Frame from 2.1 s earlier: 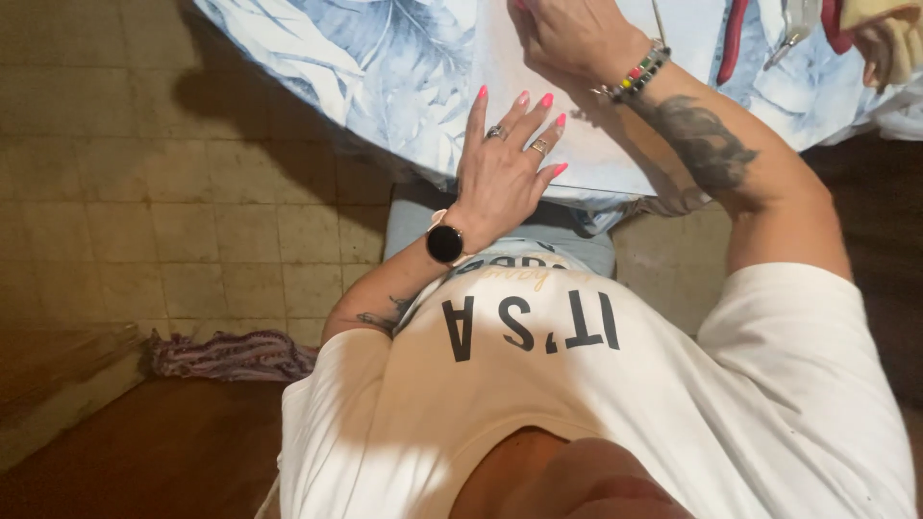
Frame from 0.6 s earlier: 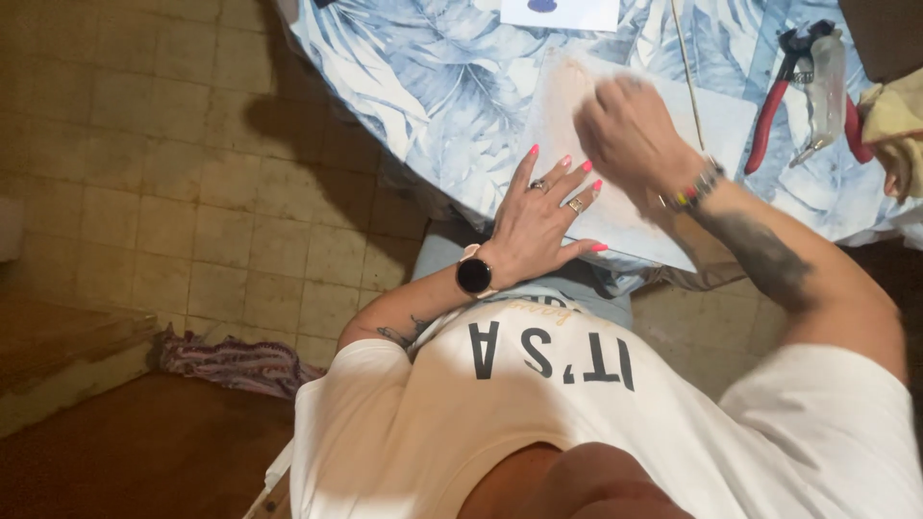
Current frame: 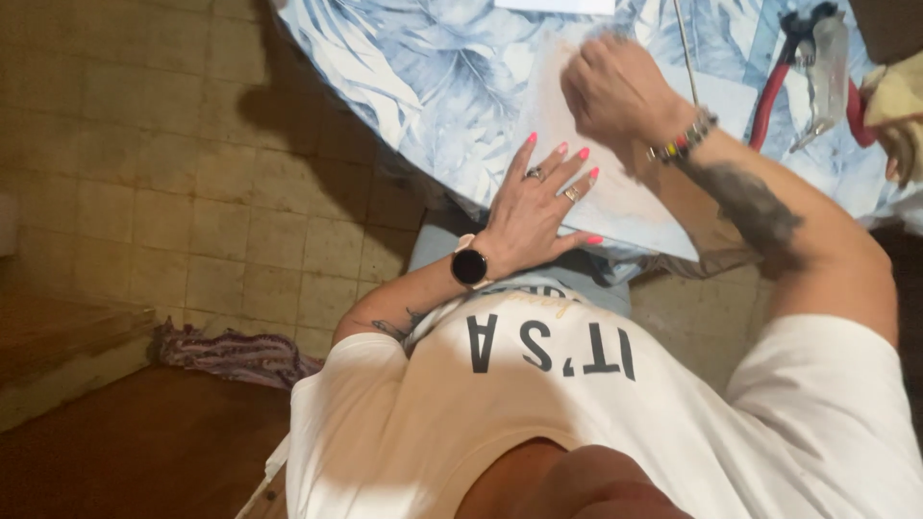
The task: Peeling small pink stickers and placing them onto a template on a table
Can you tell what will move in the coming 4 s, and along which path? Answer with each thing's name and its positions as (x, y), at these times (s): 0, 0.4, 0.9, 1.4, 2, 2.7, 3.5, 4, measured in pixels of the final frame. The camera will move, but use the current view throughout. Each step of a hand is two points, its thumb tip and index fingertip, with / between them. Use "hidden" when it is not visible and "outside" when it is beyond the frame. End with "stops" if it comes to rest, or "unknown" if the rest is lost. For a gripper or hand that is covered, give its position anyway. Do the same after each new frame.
left hand: (596, 237)/(594, 170) (600, 232)/(596, 171) (630, 169)/(642, 145) (629, 173)/(635, 160) (612, 189)/(622, 160) (595, 221)/(597, 180) (594, 227)/(595, 180) (613, 187)/(624, 149)
right hand: (569, 81)/(593, 93) (668, 182)/(686, 188) (654, 153)/(648, 176) (651, 156)/(636, 182) (646, 160)/(648, 181) (587, 86)/(595, 108) unknown

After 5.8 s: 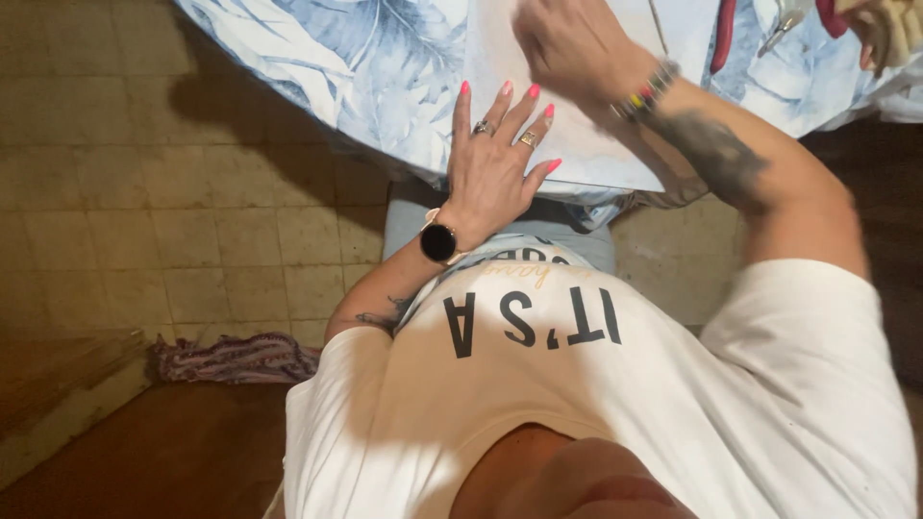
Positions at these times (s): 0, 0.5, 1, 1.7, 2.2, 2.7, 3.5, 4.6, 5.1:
small blue flat piece: hidden hidden hidden (604, 111) (598, 114) hidden hidden (563, 73) (565, 52)
left hand: (556, 161)/(550, 110) (559, 166)/(550, 112) (558, 169)/(550, 110) (590, 122)/(602, 96) (587, 122)/(593, 106) (557, 152)/(554, 108) (554, 151)/(551, 99) (565, 83)/(564, 69) (568, 67)/(557, 48)
right hand: (536, 29)/(543, 39) (619, 113)/(640, 123) (531, 24)/(558, 39) (617, 98)/(610, 127) (608, 106)/(600, 125) (605, 98)/(618, 105) (681, 88)/(682, 79) (577, 63)/(558, 67) (588, 54)/(550, 68)

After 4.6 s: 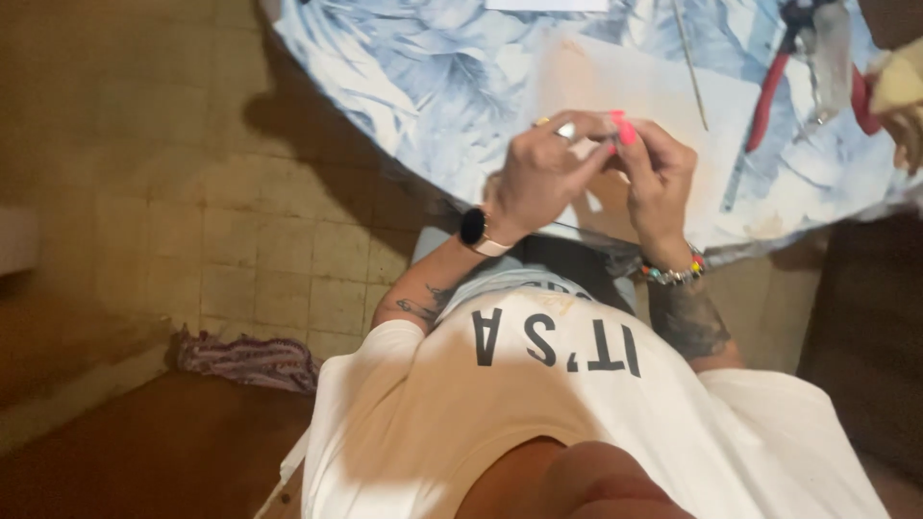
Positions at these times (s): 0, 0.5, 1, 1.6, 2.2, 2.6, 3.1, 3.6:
small blue flat piece: (611, 136) (615, 118) (618, 130) (590, 36) outside outside stops
left hand: (613, 144)/(613, 132) (617, 131)/(609, 115) (613, 142)/(614, 116) (579, 124)/(580, 53) (521, 22)/(540, 17) outside/(539, 6) outside/(539, 12) outside/(535, 6)
right hand: (625, 129)/(607, 130) (636, 122)/(601, 130) (627, 124)/(609, 136) (594, 33)/(600, 32) outside outside stops

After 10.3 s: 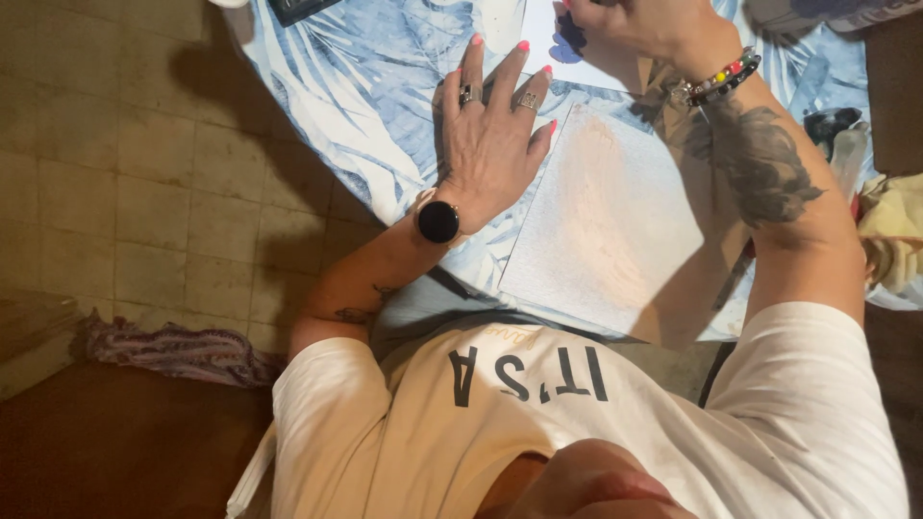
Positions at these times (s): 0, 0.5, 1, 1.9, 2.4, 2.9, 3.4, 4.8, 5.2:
left hand: (549, 127)/(547, 71) (546, 133)/(541, 77) (568, 122)/(563, 71) (658, 309)/(675, 292) (653, 308)/(672, 303) (660, 307)/(669, 302) (650, 310)/(667, 305) (605, 327)/(611, 279) (608, 334)/(616, 277)

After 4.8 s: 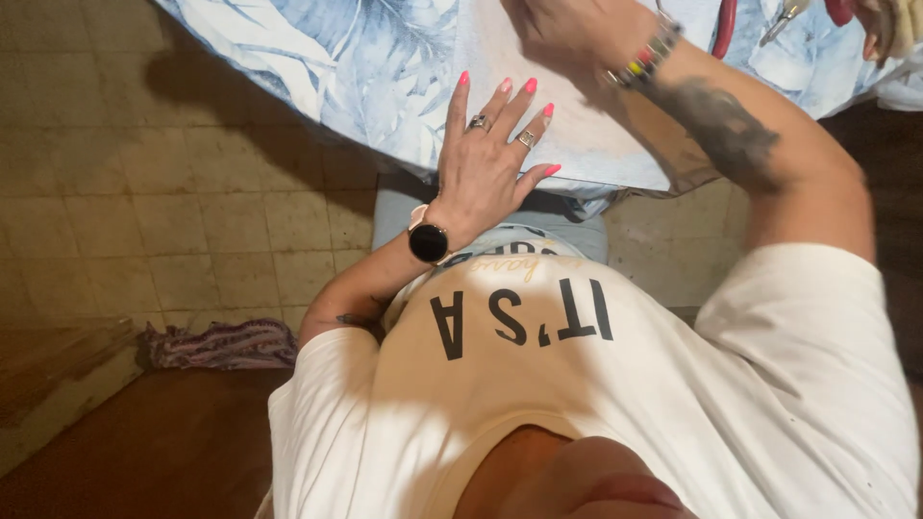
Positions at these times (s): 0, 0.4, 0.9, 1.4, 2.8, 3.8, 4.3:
small blue flat piece: hidden hidden hidden (609, 113) (591, 120) (590, 120) hidden
left hand: (555, 167)/(548, 112) (561, 174)/(552, 109) (562, 177)/(551, 111) (597, 135)/(598, 108) (585, 132)/(590, 112) (578, 133)/(577, 124) (563, 152)/(566, 114)
right hand: (551, 40)/(552, 43) (595, 100)/(602, 107) (606, 116)/(612, 114) (626, 100)/(608, 121) (604, 120)/(589, 145) (600, 111)/(590, 140) (620, 109)/(626, 116)

